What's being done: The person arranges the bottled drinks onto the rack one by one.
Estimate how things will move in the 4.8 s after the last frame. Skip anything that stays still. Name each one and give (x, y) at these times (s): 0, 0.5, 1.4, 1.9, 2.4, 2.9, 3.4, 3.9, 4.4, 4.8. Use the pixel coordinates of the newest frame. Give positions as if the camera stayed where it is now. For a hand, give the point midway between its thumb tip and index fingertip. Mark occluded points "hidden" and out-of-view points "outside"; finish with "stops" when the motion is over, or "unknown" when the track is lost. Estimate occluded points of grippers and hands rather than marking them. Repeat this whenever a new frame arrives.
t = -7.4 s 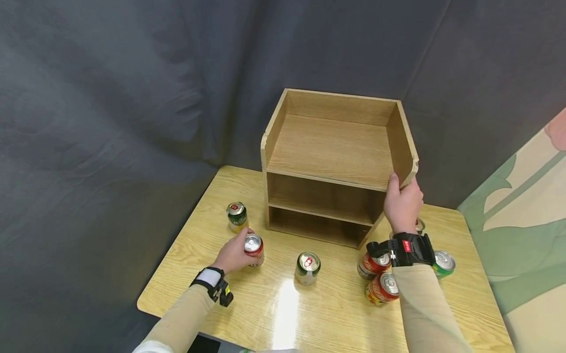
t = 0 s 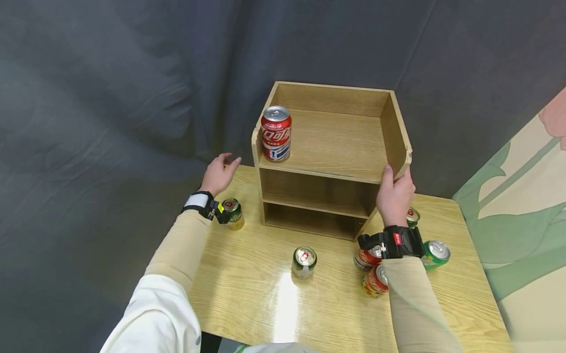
green and yellow can: (233, 214) (233, 214) (239, 218) (240, 222) (242, 226) (243, 225) (251, 222) (263, 218) (271, 206) (280, 196)
left hand: (241, 157) (243, 196) (247, 213) (250, 217) (249, 222) (252, 216) (263, 213) (276, 213) (283, 206) (288, 197)

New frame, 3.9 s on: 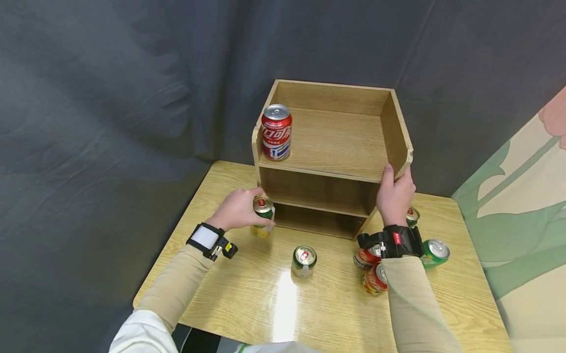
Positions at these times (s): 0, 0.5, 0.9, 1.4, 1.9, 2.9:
green and yellow can: (263, 218) (272, 205) (280, 195) (279, 190) (282, 184) (286, 179)
left hand: (276, 212) (283, 205) (288, 196) (288, 191) (290, 184) (293, 179)

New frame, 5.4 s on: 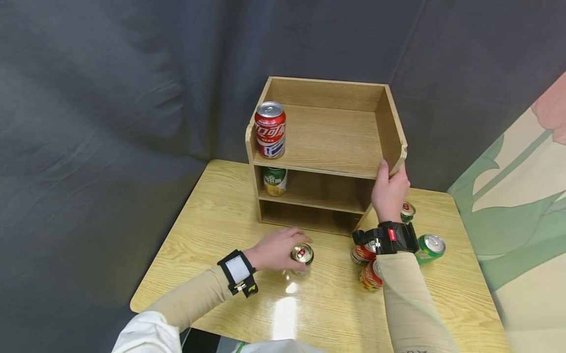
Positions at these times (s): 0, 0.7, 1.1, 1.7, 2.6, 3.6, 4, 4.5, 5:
green and white can: (302, 259) (305, 259) (305, 259) (303, 258) (304, 258) (294, 238) (286, 230) (284, 226) (282, 221)
left hand: (317, 255) (318, 265) (316, 261) (313, 259) (316, 260) (306, 231) (298, 229) (292, 228) (291, 226)

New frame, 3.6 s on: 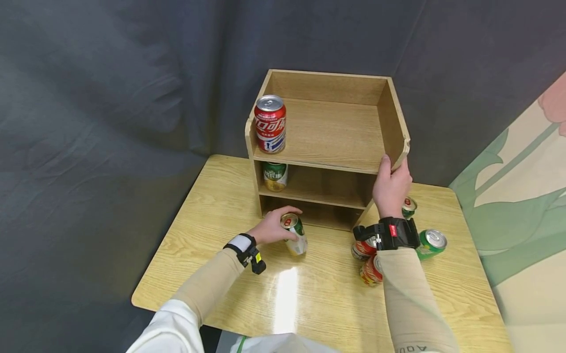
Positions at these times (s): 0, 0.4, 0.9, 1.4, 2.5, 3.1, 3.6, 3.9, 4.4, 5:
green and white can: (294, 234) (287, 226) (285, 222) (282, 217) (281, 212) (280, 210) (282, 210) (282, 213) (295, 211) (301, 205)
left hand: (307, 227) (299, 225) (293, 224) (291, 222) (287, 208) (285, 205) (289, 210) (292, 217) (307, 216) (313, 209)

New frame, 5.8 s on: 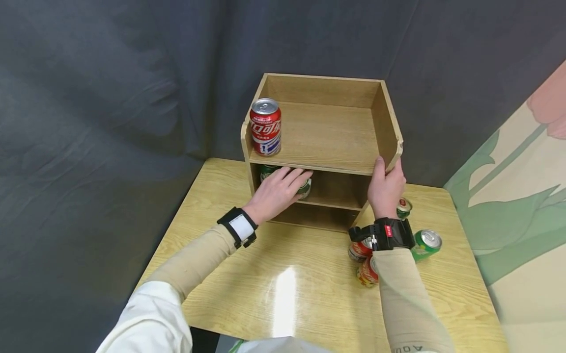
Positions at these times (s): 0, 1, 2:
left hand: (313, 184) (311, 179) (253, 141)

